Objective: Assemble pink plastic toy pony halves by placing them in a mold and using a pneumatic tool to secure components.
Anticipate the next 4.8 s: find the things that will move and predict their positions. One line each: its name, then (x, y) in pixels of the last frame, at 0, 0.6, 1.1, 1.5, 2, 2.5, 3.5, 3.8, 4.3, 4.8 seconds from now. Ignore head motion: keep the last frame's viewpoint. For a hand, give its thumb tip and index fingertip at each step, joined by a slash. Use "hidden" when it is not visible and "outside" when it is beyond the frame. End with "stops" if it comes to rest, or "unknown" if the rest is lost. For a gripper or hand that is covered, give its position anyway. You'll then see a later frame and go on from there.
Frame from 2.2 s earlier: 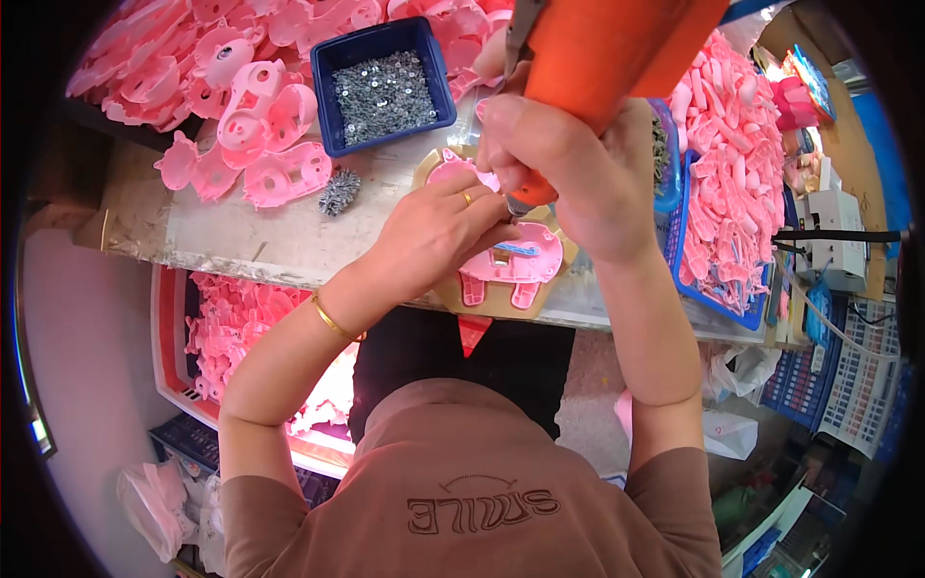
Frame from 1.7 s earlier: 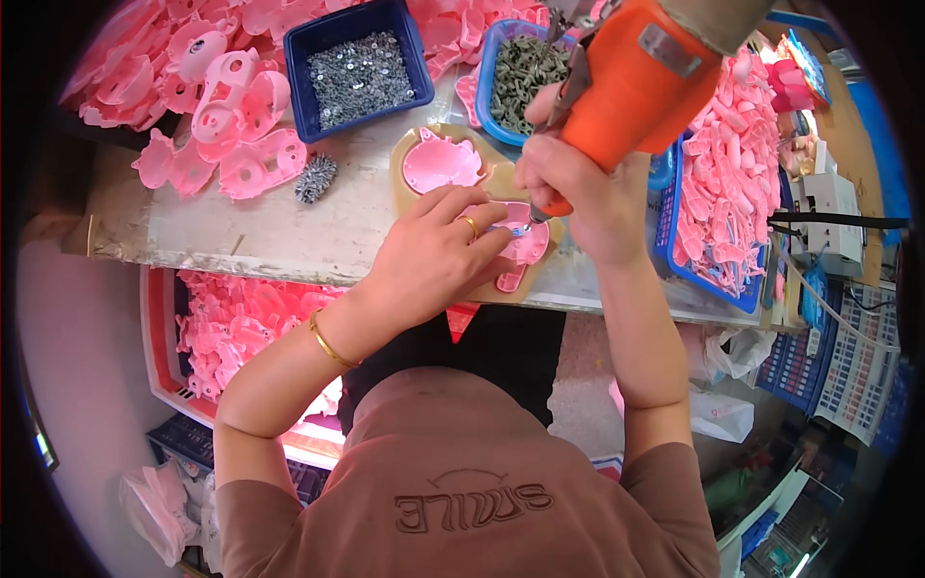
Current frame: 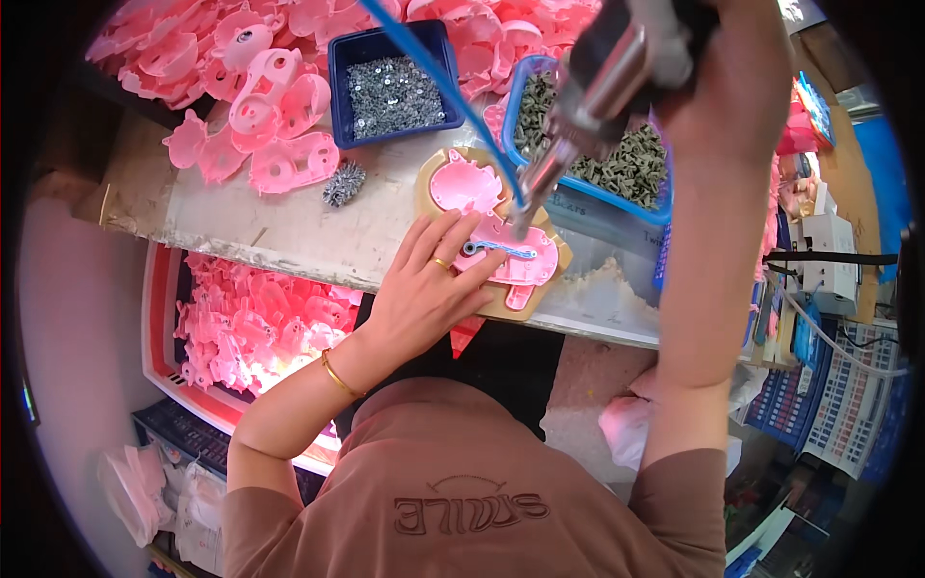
black and steel pneumatic screwdriver with blue hose: (614, 79) (577, 134) (613, 31) outside stops
pink pony body half: (286, 156) (286, 156) (286, 156) (286, 156) (286, 156) (286, 156) (286, 156) (286, 156) (252, 151) (239, 175)
pink pony leg piece: hidden hidden hidden hidden (577, 216) (508, 279) (479, 267) (466, 273) (470, 281) (470, 281)
left hand: (482, 295)/(499, 254) (481, 298)/(493, 258) (447, 299)/(456, 283) (208, 364)/(201, 333) (470, 312)/(501, 261) (486, 320)/(515, 291) (456, 334)/(476, 319) (305, 212)/(305, 191) (244, 210)/(243, 194) (206, 235)/(228, 204)

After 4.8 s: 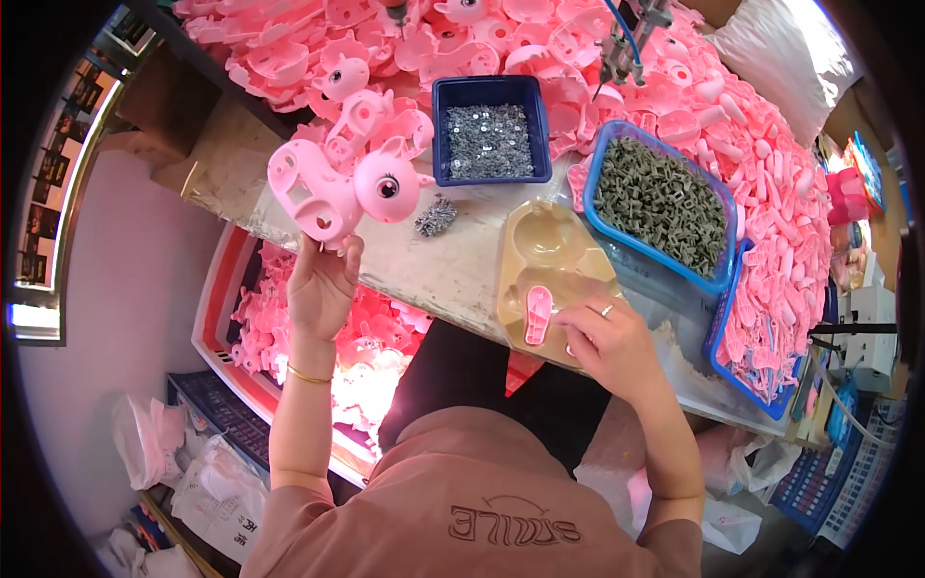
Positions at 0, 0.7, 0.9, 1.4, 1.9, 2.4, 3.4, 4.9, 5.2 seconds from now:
pink pony body half: (341, 188) (422, 231) (518, 299) (557, 289) (560, 288) (553, 287) (582, 289) (567, 280) (567, 280)
thin pink link rod: hidden hidden hidden hidden hidden hidden hidden (777, 357) (635, 319)
left hand: (298, 234)/(324, 211) (361, 271)/(392, 248) (461, 340)/(469, 330) (525, 340)/(546, 315) (538, 325)/(552, 264) (526, 322)/(542, 266) (593, 303)/(612, 258) (594, 280)/(600, 280) (609, 276)/(610, 283)
right hand: (571, 327)/(562, 321) (583, 337)/(577, 330) (600, 329)/(595, 319) (613, 323)/(615, 292) (591, 334)/(603, 281) (650, 280)/(657, 260) (680, 253)/(672, 231) (785, 348)/(783, 337) (650, 340)/(645, 324)

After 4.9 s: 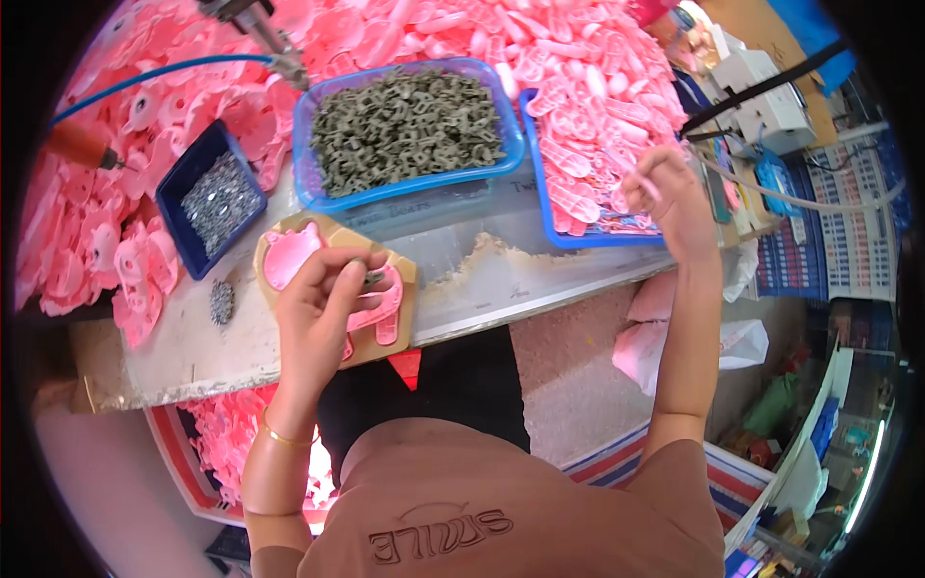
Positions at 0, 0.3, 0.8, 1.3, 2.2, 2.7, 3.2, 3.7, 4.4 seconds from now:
orange electric screwdriver: (79, 144) (79, 144) (79, 144) (79, 144) (79, 144) (79, 144) (79, 144) (79, 144) (184, 159)
pink pony body half: (335, 282) (335, 282) (335, 282) (335, 282) (322, 289) (319, 294) (318, 292) (296, 325) (255, 324)
small gray-green plastic crank: (373, 279) (352, 283) (335, 293) (301, 328) (284, 327) (285, 325) (297, 318) (277, 326) (248, 338)
thin pink link rod: (646, 186) (425, 267) (408, 265) (382, 292) (346, 302) (349, 296) (362, 290) (346, 297) (312, 313)
left hand: (352, 264)/(367, 255) (365, 248)/(381, 249) (366, 256)/(381, 257) (342, 278)/(358, 273) (338, 347)/(330, 321) (345, 346)/(336, 315) (345, 343)/(337, 314) (310, 327)/(304, 307) (230, 198)/(233, 192)
right hand: (650, 172)/(640, 162) (450, 279)/(437, 265) (422, 279)/(422, 269) (378, 297)/(362, 282) (351, 303)/(339, 290) (357, 300)/(348, 288) (382, 288)/(394, 280) (163, 285)/(144, 214) (130, 237)/(134, 166)

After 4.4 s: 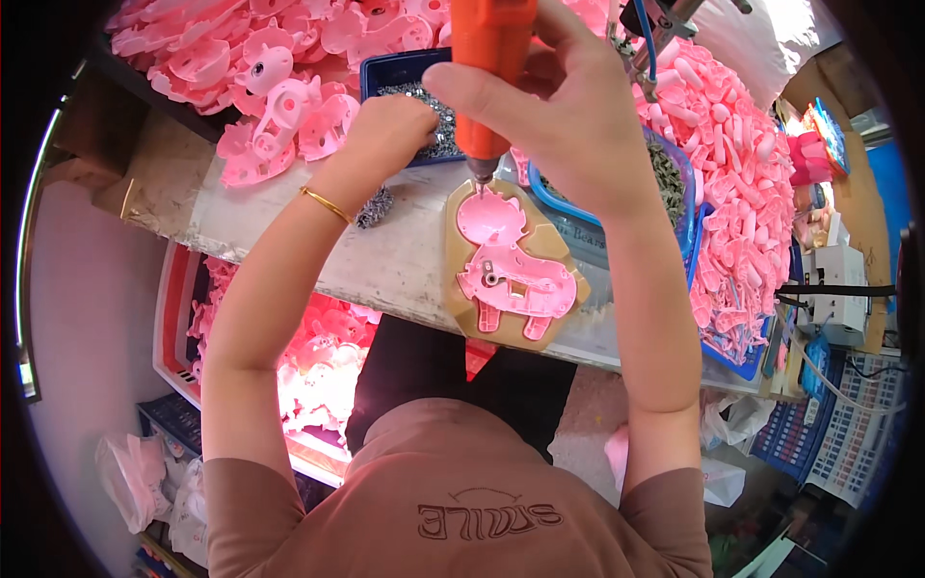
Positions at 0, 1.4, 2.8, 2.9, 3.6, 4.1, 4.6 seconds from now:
orange electric screwdriver: (488, 65) (637, 133) (659, 160) (660, 165) (642, 178) (660, 182) (655, 185)
pink pony body half: (509, 266) (534, 278) (541, 279) (540, 277) (533, 269) stops
left hand: (428, 121)/(432, 117) (527, 273)/(528, 260) (539, 304)/(538, 285) (536, 306)/(539, 281) (512, 310)/(527, 290) stops
right hand: (435, 84)/(458, 25) (551, 176)/(542, 127) (562, 234)/(552, 168) (561, 244)/(550, 181) (558, 225)/(569, 179) (554, 237)/(560, 207) (560, 233)/(565, 194)

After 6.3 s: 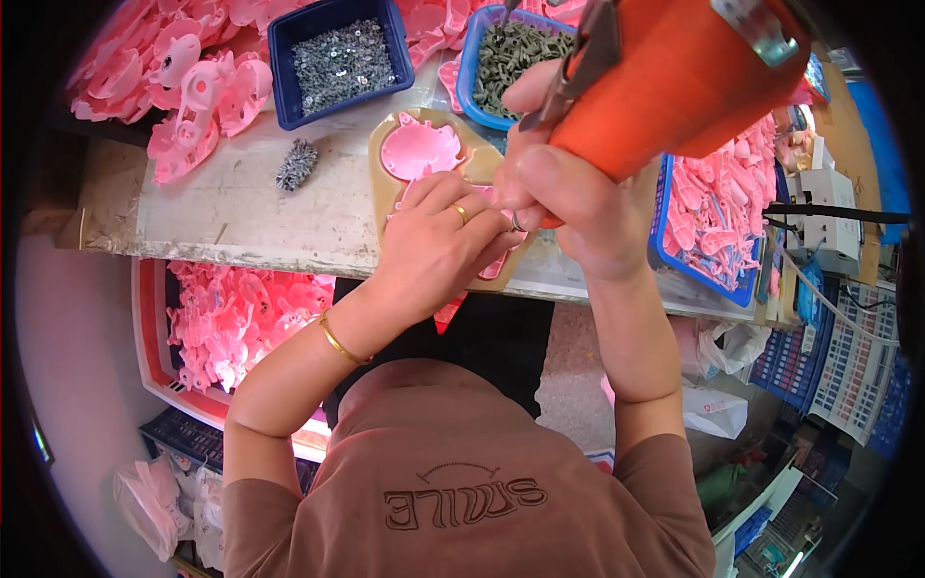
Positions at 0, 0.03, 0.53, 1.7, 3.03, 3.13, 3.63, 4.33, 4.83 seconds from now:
orange electric screwdriver: (658, 87) (657, 84) (682, 89) (606, 79) hidden hidden hidden outside outside
black and steel pneumatic screwdriver with blue hose: hidden hidden hidden hidden outside outside (547, 66) outside outside
small gray-green plastic crank: hidden hidden hidden hidden (433, 211) (433, 211) hidden hidden (413, 211)
left hand: (511, 239)/(503, 226) (510, 238)/(502, 225) (506, 247)/(497, 230) (482, 249)/(481, 214) (416, 277)/(420, 240) (435, 275)/(444, 233) (454, 267)/(462, 219) (445, 261)/(452, 224) (432, 256)/(449, 244)
right hand: (517, 153)/(509, 89) (514, 151)/(507, 90) (533, 157)/(516, 75) (487, 146)/(494, 116) unknown

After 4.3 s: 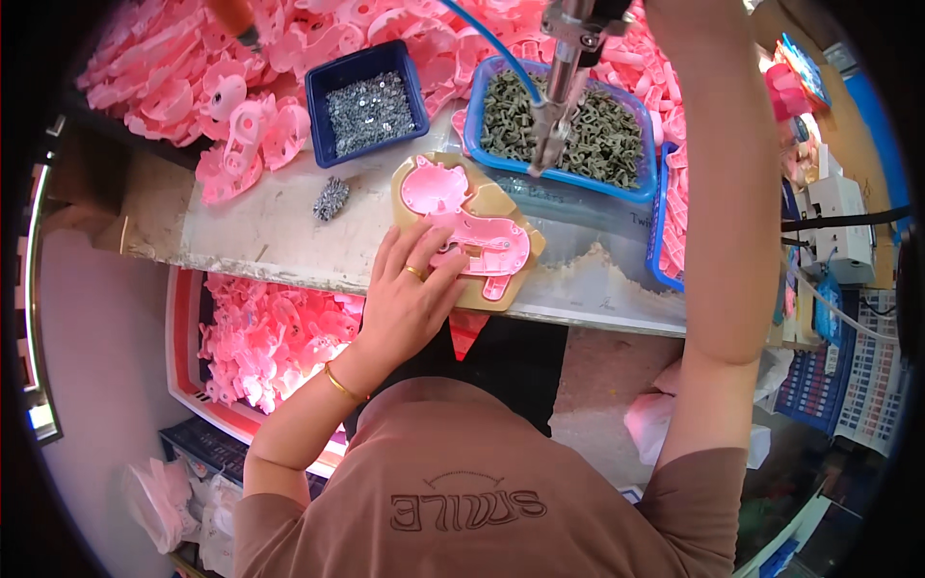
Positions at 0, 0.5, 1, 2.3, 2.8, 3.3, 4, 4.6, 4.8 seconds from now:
black and steel pneumatic screwdriver with blue hose: (578, 36) (481, 11) stops
pink pony body half: (467, 231) (454, 227) (401, 263) (349, 242) (347, 241) (353, 251) (357, 269) (361, 256) (358, 247)
pink pony leg piece: hidden hidden (403, 314) (385, 288) (379, 288) (385, 296) (386, 312) (390, 303) (389, 296)
pink pony leg piece: (496, 288) (491, 284) (351, 301) (295, 286) (294, 284) (298, 296) (305, 320) (305, 304) (302, 293)
left hand: (460, 287)/(465, 253) (447, 281)/(462, 270) (370, 325)/(367, 280) (332, 285)/(331, 268) (327, 285)/(338, 253) (332, 298)/(339, 269) (336, 317)/(341, 282) (337, 304)/(346, 268) (334, 295)/(345, 263)

